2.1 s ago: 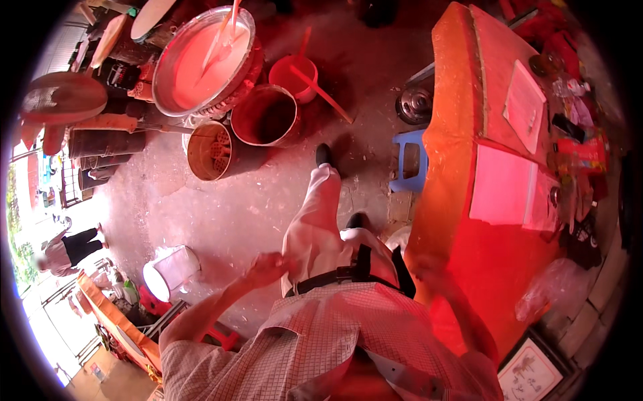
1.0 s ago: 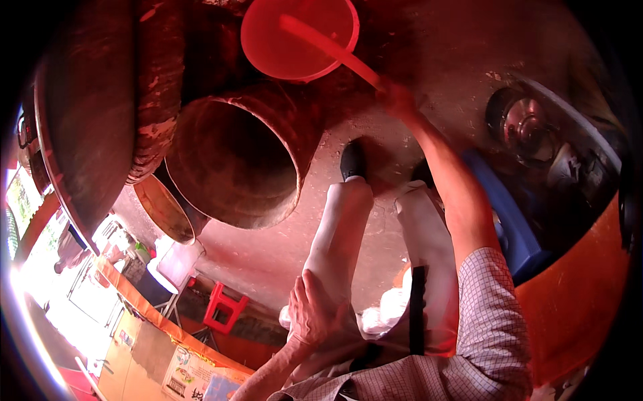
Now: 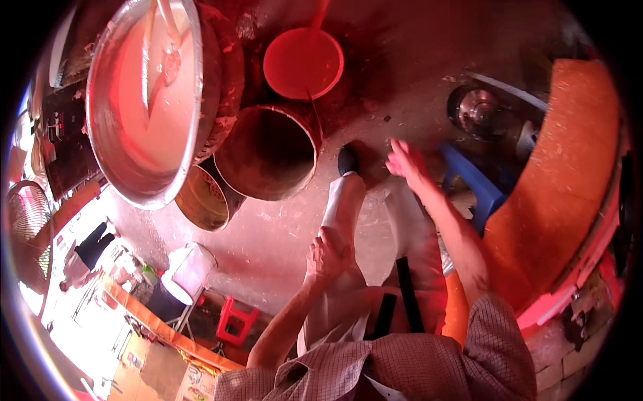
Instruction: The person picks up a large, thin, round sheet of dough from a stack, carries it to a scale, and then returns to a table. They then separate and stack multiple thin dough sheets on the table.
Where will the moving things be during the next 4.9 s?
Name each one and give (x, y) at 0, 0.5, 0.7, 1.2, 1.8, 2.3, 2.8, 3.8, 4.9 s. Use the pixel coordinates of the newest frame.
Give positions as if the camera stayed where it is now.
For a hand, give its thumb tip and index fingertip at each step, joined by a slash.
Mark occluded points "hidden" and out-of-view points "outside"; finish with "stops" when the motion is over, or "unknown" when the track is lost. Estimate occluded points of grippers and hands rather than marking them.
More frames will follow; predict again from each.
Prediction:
left hand: (348, 248)/(322, 230) (357, 234)/(348, 215) (381, 214)/(372, 189) (468, 53)/(454, 33) unknown
right hand: (392, 141)/(390, 145) (448, 263)/(453, 255) (452, 253)/(460, 241) unknown

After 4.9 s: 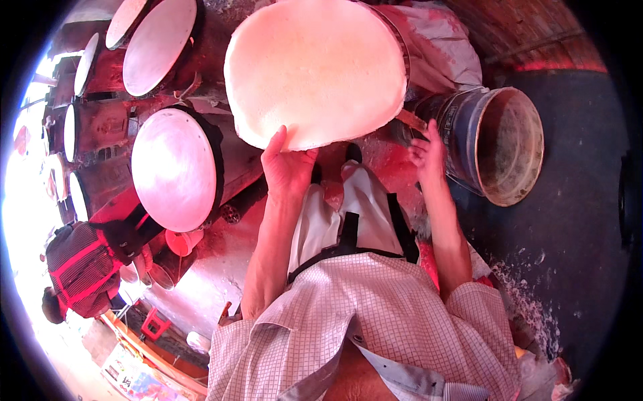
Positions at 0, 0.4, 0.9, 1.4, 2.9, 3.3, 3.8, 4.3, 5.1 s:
stack of round dough sheets: (315, 72) (316, 69) (310, 74) (317, 71) (218, 210) (204, 285) (179, 312) (177, 332) (143, 333)
left hand: (282, 126)/(289, 113) (280, 122)/(282, 104) (243, 128)/(263, 106) (220, 114)/(249, 89) (190, 304)/(182, 287) (200, 336)/(199, 324) (194, 344)/(192, 333) (190, 355)/(190, 347) (149, 350)/(150, 343)
right hand: (428, 121)/(418, 128) (436, 110)/(411, 122) (416, 79)/(387, 77) (403, 65)/(384, 64) (227, 177)/(227, 162) (165, 270)/(173, 265) (146, 305)/(149, 306) (150, 328)/(153, 328) (130, 323)/(131, 324)

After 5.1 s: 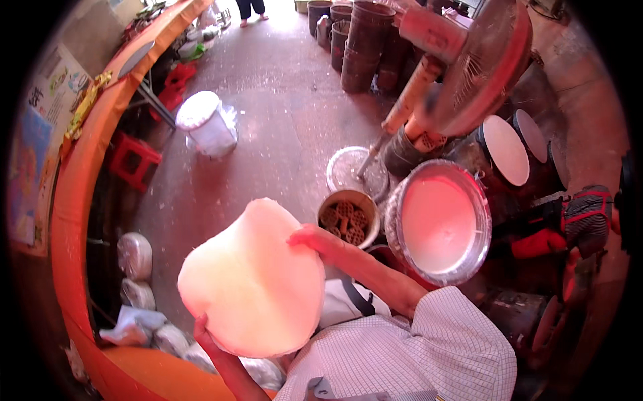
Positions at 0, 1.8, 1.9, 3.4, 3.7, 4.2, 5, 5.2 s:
stack of round dough sheets: (253, 281) (426, 27) (431, 28) (479, 73) (481, 71) stops
left hand: (204, 314)/(211, 293) (416, 9)/(421, 16) (422, 10)/(428, 17) (453, 48)/(450, 63) (454, 47)/(449, 63) (458, 42)/(460, 61) (467, 38)/(472, 52) (467, 39)/(471, 54)
right hand: (292, 241)/(287, 245) (454, 44)/(452, 48) (460, 45)/(459, 49) (455, 68)/(449, 67) (461, 64)/(455, 62) (463, 65)/(457, 63) (482, 92)/(474, 85) (483, 93)/(475, 86)

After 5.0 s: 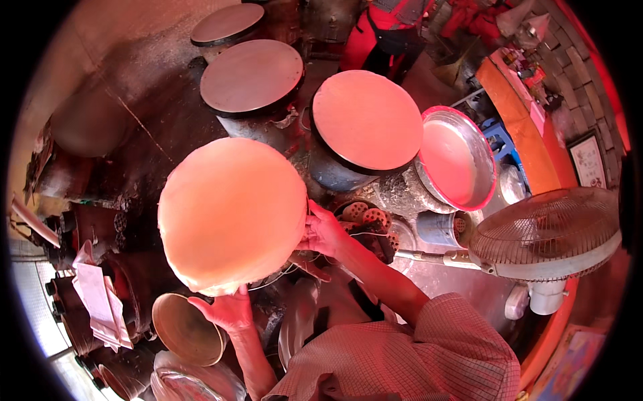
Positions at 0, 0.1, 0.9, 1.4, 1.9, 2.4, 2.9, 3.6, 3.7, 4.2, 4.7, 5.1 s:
stack of round dough sheets: (233, 216) (235, 215) (234, 220) (238, 221) (235, 223) (234, 224) (211, 278) outside outside outside outside outside
left hand: (188, 301)/(205, 265) (190, 296)/(206, 265) (195, 297)/(205, 267) (177, 291)/(191, 265) (156, 270)/(172, 249) (153, 250)/(169, 234) (162, 351)/(162, 311) outside outside outside outside outside
right hand: (312, 198)/(288, 220) (316, 197)/(290, 217) (319, 189)/(293, 219) (316, 176)/(284, 193) (309, 168)/(279, 178) (310, 180)/(284, 189) (306, 197)/(301, 187) outside outside outside outside outside

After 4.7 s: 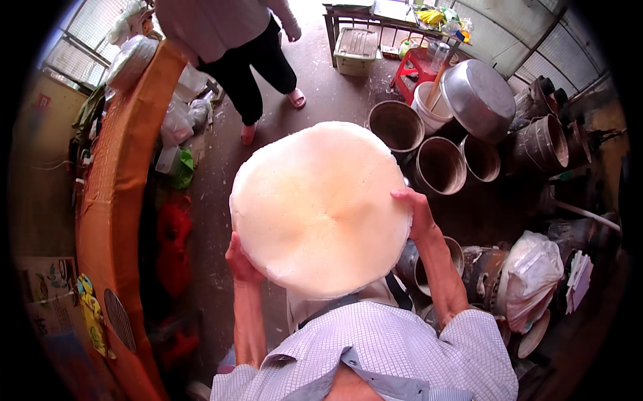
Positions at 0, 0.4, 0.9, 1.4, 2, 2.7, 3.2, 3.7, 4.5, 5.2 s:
stack of round dough sheets: (321, 211) (337, 82) (342, 20) outside outside outside outside outside outside (305, 45)
left hand: (234, 231)/(255, 210) (269, 72)/(291, 71) (297, 5)/(311, 11) outside (289, 14)/(294, 24) (302, 11)/(305, 21) outside/(321, 1) outside (321, 4)/(318, 9) (321, 60)/(314, 72)
right hand: (398, 192)/(375, 191) (402, 77)/(390, 82) (385, 13)/(379, 21) outside (404, 25)/(405, 37) (399, 7)/(400, 13) outside/(383, 4) (383, 2)/(383, 8) outside (288, 30)/(286, 35)

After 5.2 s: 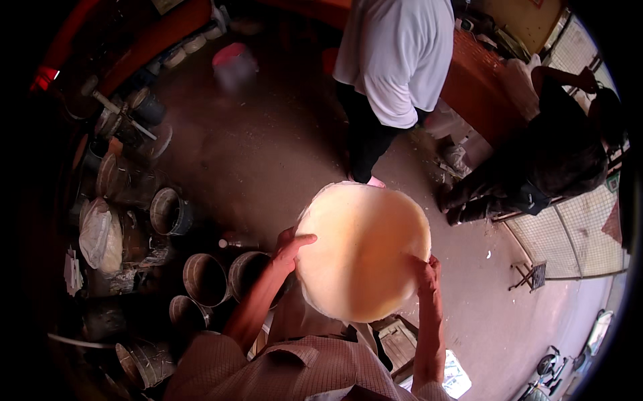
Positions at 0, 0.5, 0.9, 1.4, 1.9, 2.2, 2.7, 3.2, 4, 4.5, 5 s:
stack of round dough sheets: (363, 252) (271, 164) (230, 106) (188, 81) (175, 52) (168, 46) (174, 29) (194, 8) outside stops
left hand: (313, 238)/(315, 227) (230, 166)/(234, 161) (198, 119)/(201, 119) (165, 96)/(167, 99) (158, 62)/(159, 64) (153, 54)/(153, 56) (162, 34)/(163, 35) (183, 11)/(185, 12) outside (187, 22)/(188, 23) (171, 45)/(173, 46)
right hand: (410, 256)/(409, 253) (312, 145)/(313, 144) (255, 80)/(257, 82) (203, 60)/(205, 64) (188, 36)/(190, 38) (179, 34)/(180, 36) (184, 18)/(186, 20) (201, 0)/(203, 1) outside (201, 1)/(203, 0) (184, 15)/(185, 15)

